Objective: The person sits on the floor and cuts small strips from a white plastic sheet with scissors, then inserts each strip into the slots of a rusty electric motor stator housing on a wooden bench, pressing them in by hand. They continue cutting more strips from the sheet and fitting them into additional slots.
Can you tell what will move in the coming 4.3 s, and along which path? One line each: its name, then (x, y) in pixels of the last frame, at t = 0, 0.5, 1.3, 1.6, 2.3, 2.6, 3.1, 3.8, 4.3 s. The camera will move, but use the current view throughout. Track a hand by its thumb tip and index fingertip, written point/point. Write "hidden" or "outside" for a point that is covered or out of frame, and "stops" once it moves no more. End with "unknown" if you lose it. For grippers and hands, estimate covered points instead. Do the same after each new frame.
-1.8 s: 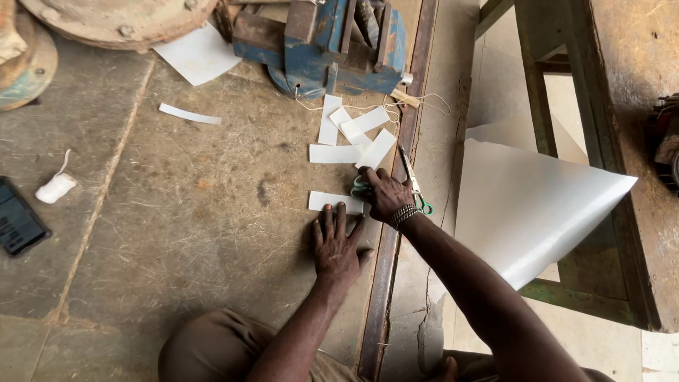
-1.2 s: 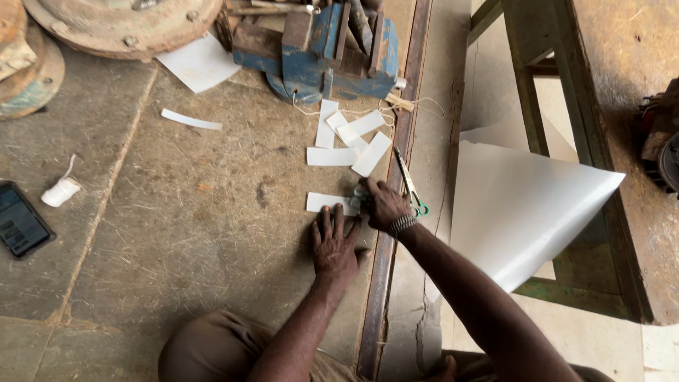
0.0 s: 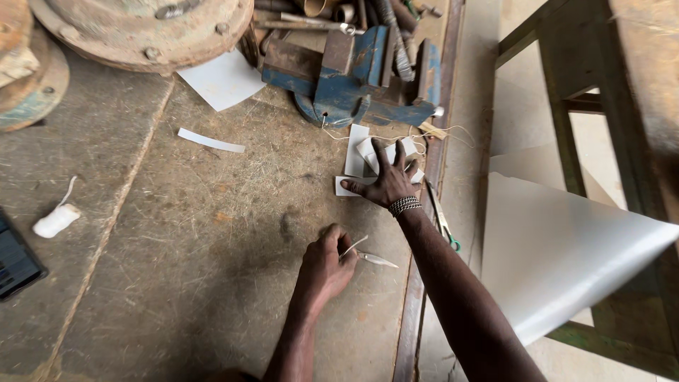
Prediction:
white plastic strip: (353, 245) (308, 214) (312, 204) (307, 199) (304, 202) (294, 208) (313, 217) hidden hidden
bunch of white plastic strips: (371, 159) (350, 196) (329, 189) (334, 184) (317, 183) (316, 185) (354, 197) (596, 244) outside
left hand: (350, 248)/(343, 244) (312, 221)/(319, 214) (315, 215)/(316, 206) (310, 201)/(313, 200) (307, 202)/(310, 195) (312, 214)/(298, 199) (295, 190)/(313, 187) (307, 213)/(339, 195) (366, 224)/(366, 200)
right hand: (342, 189)/(372, 139) (348, 226)/(369, 162) (334, 204)/(357, 172) (343, 190)/(366, 162) (329, 193)/(336, 164) (329, 189)/(340, 169) (357, 204)/(357, 190) (559, 240)/(550, 212) (665, 315)/outside

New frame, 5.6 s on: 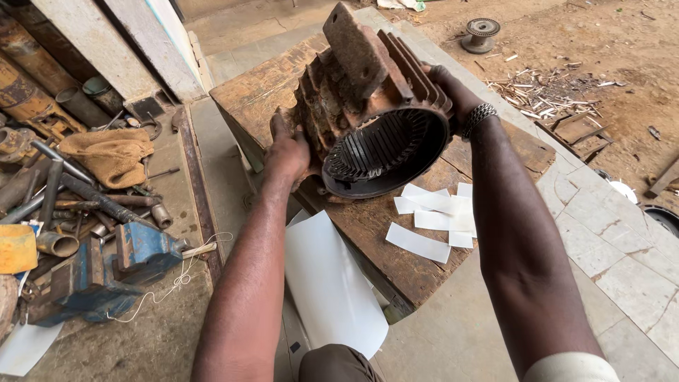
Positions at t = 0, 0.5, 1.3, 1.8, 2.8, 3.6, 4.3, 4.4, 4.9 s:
rusty motor stator housing: (366, 115) (386, 148) (356, 181) stops
white plastic strip: (417, 243) (417, 243) (390, 257) (382, 366) (415, 274) (408, 225) (395, 221) (400, 221) (405, 225)
left hand: (299, 129)/(268, 112) (303, 164)/(278, 139) (304, 227)/(284, 195) (388, 363)/(397, 348) (392, 272)/(401, 269) (408, 247)/(416, 232) (420, 237)/(418, 220) (423, 237)/(423, 222) (417, 230)/(429, 220)
right hand: (426, 64)/(413, 80) (468, 109)/(446, 103) (388, 270)/(395, 252) (405, 354)/(408, 354) (401, 285)/(409, 253) (400, 211)/(410, 209) (406, 214)/(411, 209) (407, 215)/(413, 212) (417, 246)/(428, 236)

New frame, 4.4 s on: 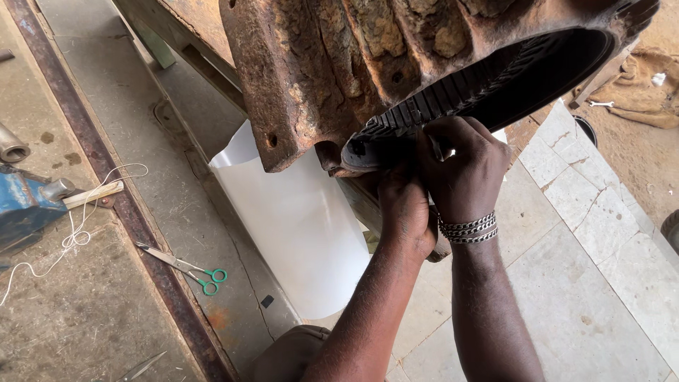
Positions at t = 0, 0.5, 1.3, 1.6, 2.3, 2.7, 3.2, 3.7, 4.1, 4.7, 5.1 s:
white plastic strip: (440, 149) (438, 152) (431, 139) (434, 147) (431, 141) (428, 136) (426, 135) (423, 130) stops
left hand: (427, 162)/(422, 142) (423, 154)/(436, 140) (368, 144)/(424, 129) (367, 143)/(425, 127) (370, 148)/(423, 128) (373, 147)/(424, 127) (376, 148)/(420, 125) (383, 151)/(418, 127) (385, 151)/(416, 126) (388, 154)/(423, 138) (388, 155)/(420, 142)
right hand: (422, 134)/(429, 131) (429, 176)/(445, 162) (418, 148)/(424, 153) (417, 162)/(435, 161) (419, 151)/(426, 150) (423, 175)/(422, 148) (428, 203)/(420, 147) (425, 197)/(419, 137) (422, 194)/(417, 134) (453, 158)/(474, 121) (447, 172)/(458, 128)

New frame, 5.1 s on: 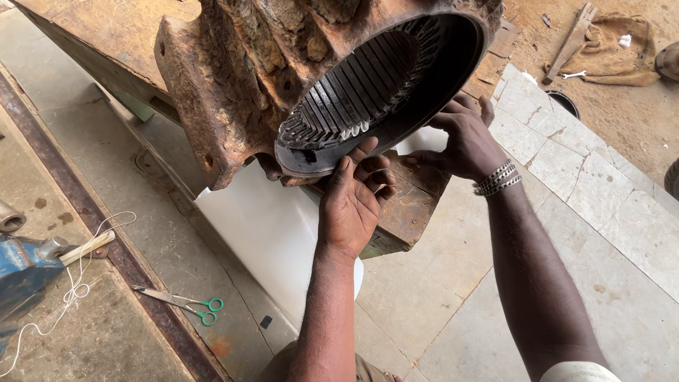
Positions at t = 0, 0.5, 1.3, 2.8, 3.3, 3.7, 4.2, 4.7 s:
white plastic strip: (428, 141) (438, 167) (409, 141) (383, 135) (389, 138) (387, 134) (388, 134) (382, 122)
left hand: (342, 157)/(372, 141) (407, 184)/(414, 168) (382, 164)/(374, 138) (321, 148)/(394, 123) (326, 143)/(391, 120) (330, 144)/(390, 122) stops
right hand: (413, 165)/(414, 122) (427, 197)/(418, 151) (404, 144)/(413, 129) (378, 135)/(381, 121) (390, 154)/(406, 153) (391, 155)/(405, 149) (391, 147)/(403, 155) (387, 146)/(387, 132)

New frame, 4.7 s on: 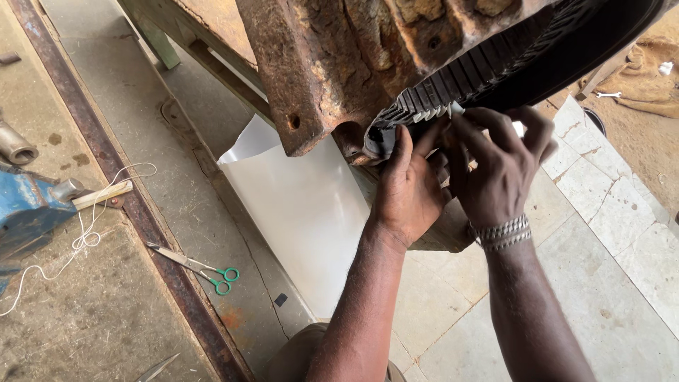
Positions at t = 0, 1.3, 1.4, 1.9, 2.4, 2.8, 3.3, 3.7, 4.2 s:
left hand: (397, 126)/(454, 113) (403, 127)/(455, 115) (401, 129)/(449, 116) (402, 129)/(447, 117) (413, 134)/(446, 119) (422, 133)/(454, 118) (426, 131)/(460, 117) (429, 131)/(461, 118) (434, 135)/(461, 121)
right hand: (448, 137)/(453, 122) (442, 163)/(442, 121) (441, 165)/(440, 121) (441, 163)/(440, 123) (456, 169)/(459, 137) (430, 36)/(416, 15) (438, 38)/(425, 15) (436, 39)/(426, 14) (456, 68)/(456, 43)

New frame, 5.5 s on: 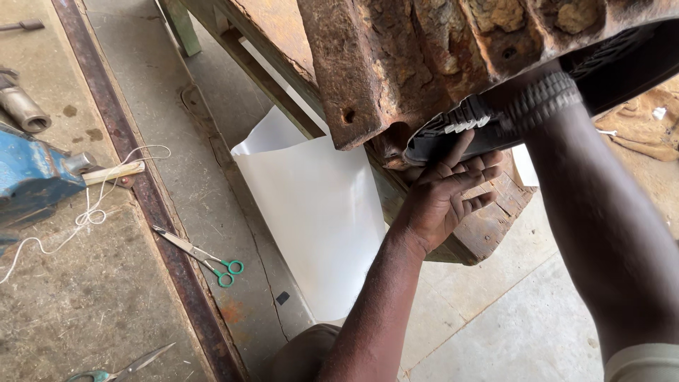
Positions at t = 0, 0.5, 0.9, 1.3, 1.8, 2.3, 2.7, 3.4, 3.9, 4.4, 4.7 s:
white plastic strip: hidden hidden hidden hidden hidden (516, 171) (555, 162) (520, 224) (518, 220) (502, 145) (501, 145)
left hand: (478, 170)/(472, 129) (477, 164)/(471, 132) (473, 162)/(471, 134) (467, 167)/(472, 136) (460, 168)/(480, 151) (451, 164)/(473, 152) (458, 171)/(472, 156) (489, 225)/(501, 211) (468, 216)/(488, 216) (463, 161)/(478, 152) (460, 154)/(483, 148)
right hand: (467, 50)/(464, 45) (460, 50)/(460, 46) (466, 43)/(467, 40) (493, 128)/(486, 115) (552, 137)/(554, 126) (502, 129)/(524, 126) (567, 122)/(566, 119) (515, 239)/(494, 206) (498, 242)/(494, 200) (487, 136)/(503, 126) (487, 126)/(497, 123)

